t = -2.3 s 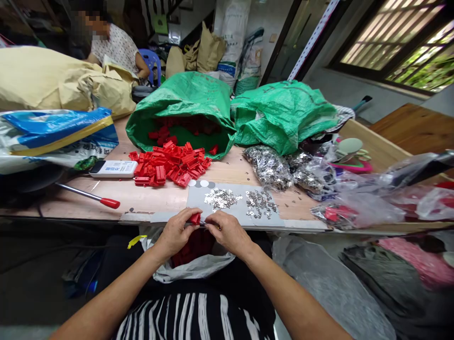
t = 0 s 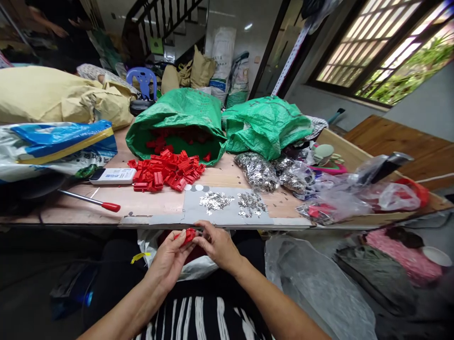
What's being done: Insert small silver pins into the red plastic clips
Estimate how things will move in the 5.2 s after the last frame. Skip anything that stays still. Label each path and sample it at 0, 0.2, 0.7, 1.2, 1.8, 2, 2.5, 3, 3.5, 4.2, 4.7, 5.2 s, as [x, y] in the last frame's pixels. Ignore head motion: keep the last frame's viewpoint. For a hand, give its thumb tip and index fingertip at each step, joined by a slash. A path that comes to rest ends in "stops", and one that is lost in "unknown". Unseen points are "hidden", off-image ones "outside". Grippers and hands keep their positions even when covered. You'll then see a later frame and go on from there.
red plastic clip: [188, 235] [183, 233] [183, 226] [187, 222] [193, 224] [197, 221] [189, 216] [190, 215] [190, 215] [189, 217] [186, 219] [187, 226]
left hand: [188, 233]/[184, 234] [187, 232]/[180, 223] [186, 228]/[182, 215] [188, 222]/[186, 206] [193, 224]/[194, 209] [200, 227]/[199, 210] [194, 221]/[195, 210] [194, 222]/[197, 209] [195, 222]/[197, 210] [194, 224]/[197, 212] [193, 224]/[192, 212] [181, 220]/[186, 219]
right hand: [197, 236]/[196, 226] [215, 216]/[213, 213] [209, 210]/[208, 210] [198, 224]/[197, 226] [202, 229]/[206, 228] [201, 228]/[208, 225] [208, 223]/[203, 220] [203, 222]/[198, 222] [204, 223]/[199, 224] [207, 222]/[204, 221] [205, 224]/[200, 220] [196, 230]/[189, 220]

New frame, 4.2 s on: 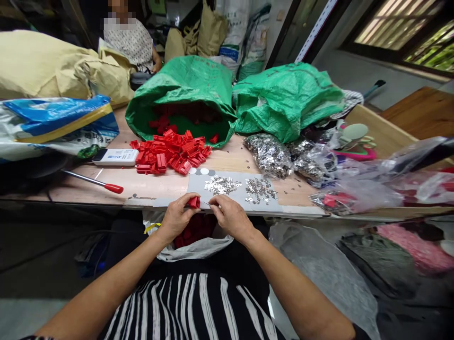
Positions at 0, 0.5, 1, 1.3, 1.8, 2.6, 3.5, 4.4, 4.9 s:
red plastic clip: [194, 202] [190, 204] [190, 212] [189, 214] [181, 226] hidden hidden hidden hidden
red plastic clip: hidden hidden hidden hidden hidden [185, 204] [194, 220] [204, 217] [195, 209]
left hand: [198, 209]/[201, 197] [197, 209]/[196, 197] [185, 205]/[190, 205] [183, 208]/[186, 208] [190, 226]/[190, 222] [190, 219]/[183, 200] [200, 224]/[196, 213] [207, 211]/[208, 217] unknown
right hand: [213, 207]/[209, 206] [210, 210]/[204, 206] [200, 216]/[193, 205] [197, 215]/[190, 210] [192, 189]/[192, 181] [185, 207]/[191, 206] [260, 202]/[257, 201] [214, 213]/[215, 216] unknown

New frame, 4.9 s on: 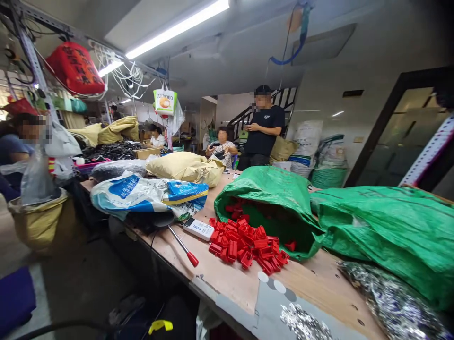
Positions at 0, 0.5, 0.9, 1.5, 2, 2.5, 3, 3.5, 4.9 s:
red plastic clip: outside [258, 329] [260, 336] outside outside outside outside outside outside

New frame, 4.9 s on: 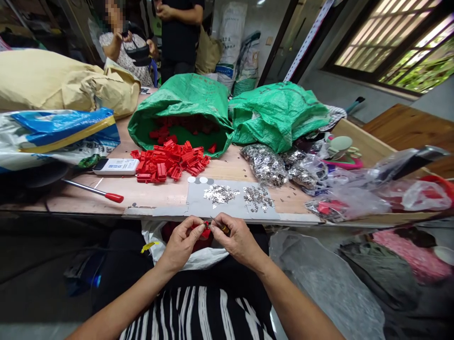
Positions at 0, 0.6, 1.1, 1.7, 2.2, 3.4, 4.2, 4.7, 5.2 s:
red plastic clip: [204, 231] [200, 226] [201, 227] [200, 227] [199, 226] [201, 235] [202, 242] [194, 220] [191, 217]
small yellow-handled pick tool: [222, 227] [222, 227] [219, 225] [218, 225] [220, 224] [220, 227] [220, 237] [220, 223] [219, 211]
left hand: [205, 226]/[207, 228] [203, 232]/[201, 213] [205, 232]/[204, 219] [204, 234]/[201, 221] [204, 233]/[200, 220] [205, 239]/[205, 225] [206, 249]/[207, 235] [197, 224]/[193, 209] [197, 222]/[193, 210]
right hand: [213, 227]/[216, 233] [214, 227]/[215, 233] [213, 227]/[216, 234] [212, 227]/[216, 233] [211, 226]/[216, 233] [206, 232]/[215, 229] [210, 248]/[211, 237] [217, 208]/[217, 207] [208, 211]/[211, 209]

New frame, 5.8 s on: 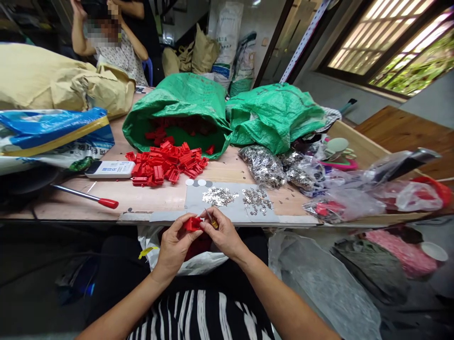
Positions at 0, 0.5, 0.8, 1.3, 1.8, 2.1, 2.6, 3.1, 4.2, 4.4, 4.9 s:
red plastic clip: [192, 224] [196, 222] [194, 215] [194, 214] [195, 214] [195, 214] [194, 221] [195, 229] hidden hidden hidden
small yellow-handled pick tool: [213, 222] [218, 221] hidden hidden hidden hidden hidden hidden hidden hidden [207, 241]
left hand: [199, 229]/[196, 215] [198, 226]/[194, 206] [197, 220]/[199, 206] [198, 219]/[202, 206] [197, 220]/[202, 208] [198, 220]/[201, 209] [196, 217]/[195, 215] [189, 221]/[194, 221] [191, 237]/[190, 230] [189, 234]/[189, 230] [192, 234]/[193, 224]
right hand: [201, 223]/[201, 219] [211, 221]/[209, 219] [213, 218]/[206, 212] [209, 222]/[204, 219] [209, 221]/[204, 220] [207, 221]/[203, 221] [214, 227]/[207, 214] [206, 233]/[197, 226] [179, 187]/[176, 179] [175, 183]/[174, 178] [200, 249]/[193, 245]

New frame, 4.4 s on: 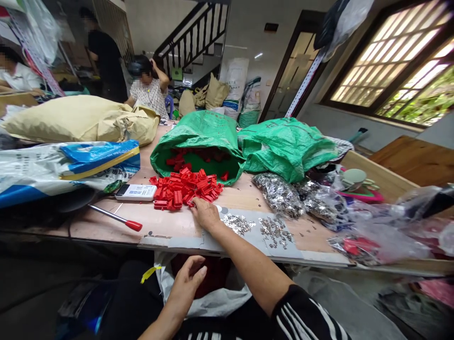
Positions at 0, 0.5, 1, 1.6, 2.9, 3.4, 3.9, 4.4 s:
red plastic clip: hidden [213, 270] [222, 279] [219, 263] [217, 264] [217, 262] [217, 266] [218, 271]
small yellow-handled pick tool: hidden [226, 276] [282, 250] [261, 256] [234, 265] [244, 258] [237, 260] [237, 264]
left hand: [207, 266]/[205, 261] [210, 266]/[211, 254] [227, 277]/[216, 264] [224, 272]/[219, 256] [219, 269]/[220, 254] [221, 269]/[220, 253] [221, 272]/[221, 257] [221, 278]/[221, 261]
right hand: [192, 209]/[191, 204] [219, 285]/[212, 279] [277, 250]/[273, 245] [249, 253]/[249, 254] [229, 265]/[222, 264] [232, 257]/[232, 259] [225, 262]/[232, 262] [225, 269]/[230, 264]

